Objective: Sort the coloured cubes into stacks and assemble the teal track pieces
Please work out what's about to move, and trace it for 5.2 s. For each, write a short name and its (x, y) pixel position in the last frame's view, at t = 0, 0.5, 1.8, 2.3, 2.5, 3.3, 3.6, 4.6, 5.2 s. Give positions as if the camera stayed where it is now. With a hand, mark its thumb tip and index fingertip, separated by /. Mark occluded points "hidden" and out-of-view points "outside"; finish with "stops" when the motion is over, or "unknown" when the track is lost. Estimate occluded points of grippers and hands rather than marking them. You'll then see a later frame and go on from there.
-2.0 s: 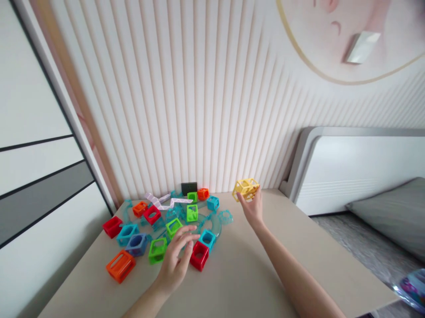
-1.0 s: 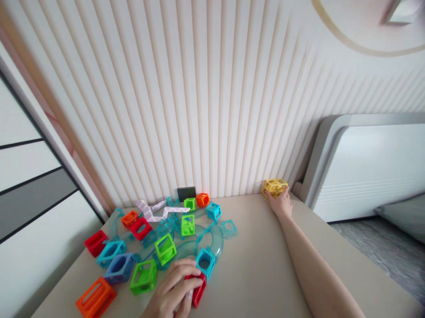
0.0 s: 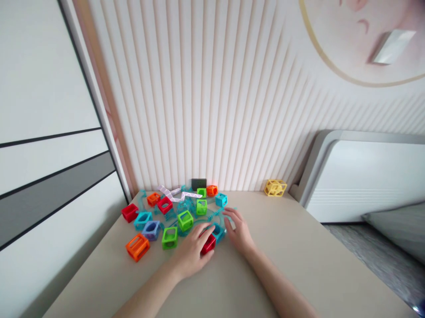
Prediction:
teal cube: (218, 232) (215, 229) (226, 210) (209, 227) (209, 227) (212, 230) (212, 231) (203, 228) (211, 233)
teal cube: (221, 201) (221, 201) (221, 201) (221, 201) (221, 201) (224, 196) (225, 196) (224, 212) (223, 214)
left hand: (209, 249)/(216, 227) (205, 241)/(210, 221) (207, 246)/(217, 231) (207, 236)/(207, 219) (208, 238)/(203, 215) (210, 242)/(208, 216) (211, 242)/(208, 216) (200, 234)/(204, 212) (211, 241)/(209, 216)
right hand: (226, 218)/(221, 214) (218, 236)/(213, 220) (232, 213)/(229, 215) (221, 229)/(216, 217) (223, 202)/(227, 194) (222, 200)/(225, 193) (223, 200)/(225, 192) (226, 224)/(229, 212) (224, 224)/(226, 211)

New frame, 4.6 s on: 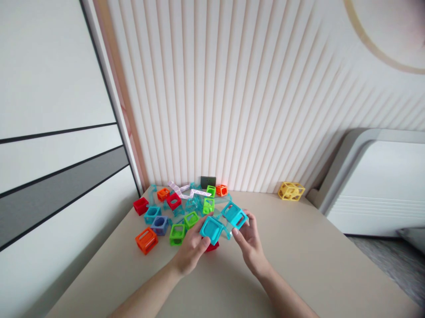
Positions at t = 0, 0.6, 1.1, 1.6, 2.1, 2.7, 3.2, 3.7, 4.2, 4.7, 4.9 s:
teal cube: (212, 230) (219, 235) (221, 235) (220, 234) (214, 228) (214, 232) (214, 234) (211, 232) (212, 231) (212, 232) (215, 235)
teal cube: (234, 215) (233, 216) (230, 219) (227, 217) (224, 217) (223, 219) (233, 212) (226, 218) (222, 220) stops
left hand: (208, 236)/(213, 212) (219, 244)/(218, 217) (223, 247)/(220, 217) (220, 242)/(219, 216) (213, 234)/(210, 211) (215, 231)/(215, 215) (213, 233)/(214, 216) (214, 231)/(213, 215) stops
right hand: (236, 227)/(240, 215) (235, 227)/(236, 214) (233, 229)/(235, 213) (237, 228)/(234, 207) (228, 230)/(230, 209) (228, 230)/(230, 212) (239, 222)/(240, 209) (230, 231)/(234, 213) (226, 233)/(230, 214) (227, 233)/(229, 213) (227, 230)/(229, 210)

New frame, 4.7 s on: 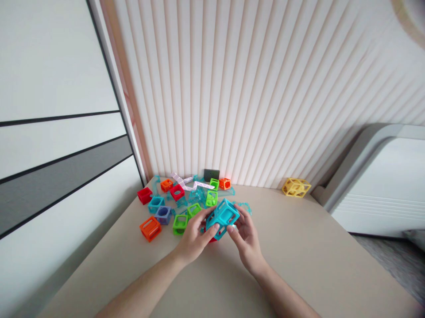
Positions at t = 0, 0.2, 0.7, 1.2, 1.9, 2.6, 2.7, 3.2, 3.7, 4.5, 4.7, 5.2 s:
teal cube: (216, 224) (219, 227) (220, 228) (222, 230) (227, 235) (223, 237) stops
teal cube: (227, 214) (226, 213) (224, 211) (224, 212) (227, 215) (221, 219) (221, 220) (219, 221) (217, 222) stops
left hand: (218, 224)/(218, 208) (218, 222)/(220, 209) (217, 219)/(220, 211) (217, 223)/(220, 212) (140, 201)/(151, 191) (154, 209)/(166, 203) (154, 209)/(166, 205) (159, 208)/(163, 213) (157, 210)/(163, 211) (161, 216)/(165, 205) (162, 217)/(166, 210) (159, 220)/(166, 211)
right hand: (231, 226)/(234, 206) (231, 223)/(233, 203) (229, 224)/(228, 207) (229, 225)/(224, 210) (233, 230)/(229, 219) (228, 235)/(226, 221) (228, 235)/(227, 221) (227, 236)/(226, 221) (225, 237)/(224, 220) stops

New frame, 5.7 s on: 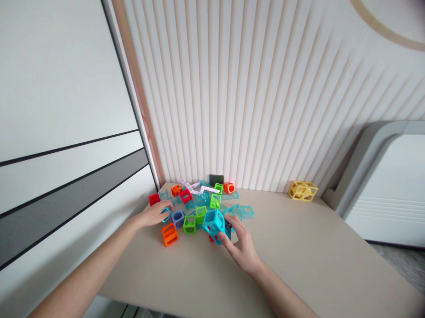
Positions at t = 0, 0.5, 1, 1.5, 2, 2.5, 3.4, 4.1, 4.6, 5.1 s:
teal cube: (218, 233) (219, 233) (229, 227) (238, 221) (240, 218) (239, 218) (235, 228) (239, 219) (238, 215) (242, 213)
teal cube: (213, 221) (215, 220) (225, 211) (236, 206) (239, 204) (238, 203) (239, 215) (240, 204) (239, 200) (244, 198)
teal cube: (166, 213) (167, 202) (213, 190) (234, 189) (238, 188) (237, 188) (242, 199) (241, 188) (239, 185) (245, 183)
left hand: (168, 214)/(172, 214) (170, 198)/(172, 195) (215, 186)/(212, 181) (237, 188)/(234, 182) (239, 197)/(240, 192) (238, 195)/(238, 194) (243, 206)/(242, 204) (240, 195)/(240, 193) (238, 192)/(240, 190) (244, 208)/(245, 201)
right hand: (220, 233)/(219, 219) (221, 232)/(221, 220) (232, 216)/(226, 213) (242, 211)/(237, 209) (244, 209)/(241, 207) (245, 209)/(240, 207) (247, 207)/(240, 204) (250, 208)/(243, 201) (244, 209)/(237, 207) (249, 206)/(242, 204)

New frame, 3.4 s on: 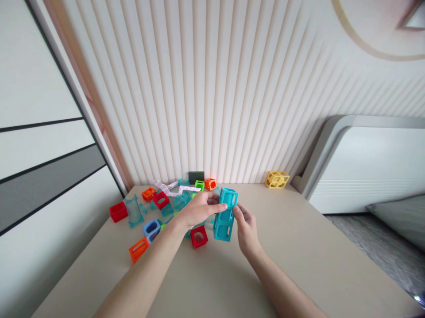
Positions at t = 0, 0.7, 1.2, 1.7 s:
teal cube: (222, 231) (226, 221) (225, 217) (229, 213)
teal cube: (226, 216) (227, 204) (225, 200) (230, 196)
teal cube: (229, 199) (227, 186) (225, 183) (230, 180)
left hand: (231, 206)/(228, 203) (227, 194)/(226, 191) (225, 191)/(225, 188) (231, 208)/(231, 199)

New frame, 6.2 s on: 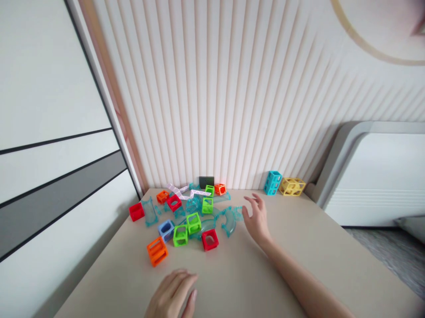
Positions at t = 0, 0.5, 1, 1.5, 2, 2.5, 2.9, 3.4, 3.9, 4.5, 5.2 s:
green cube: (193, 223) (193, 223) (195, 222) (196, 218) (197, 217) (195, 217) (206, 226) (207, 227) (209, 228) (208, 228) (204, 226)
green cube: (208, 205) (208, 205) (208, 205) (210, 206) (216, 203) (224, 218) (227, 223) stops
left hand: (189, 286)/(198, 279) (196, 213)/(199, 210) (199, 224)/(196, 212) (200, 221)/(199, 210) (203, 220)/(199, 203) (198, 217)/(191, 203) (208, 224)/(208, 216) (209, 223)/(209, 217) (209, 224)/(210, 219) (208, 223)/(210, 219) (205, 220)/(206, 217)
right hand: (245, 205)/(244, 197) (204, 249)/(202, 234) (209, 208)/(210, 193) (213, 208)/(210, 198) (221, 203)/(216, 195) (230, 216)/(224, 211) (230, 218)/(226, 219) stops

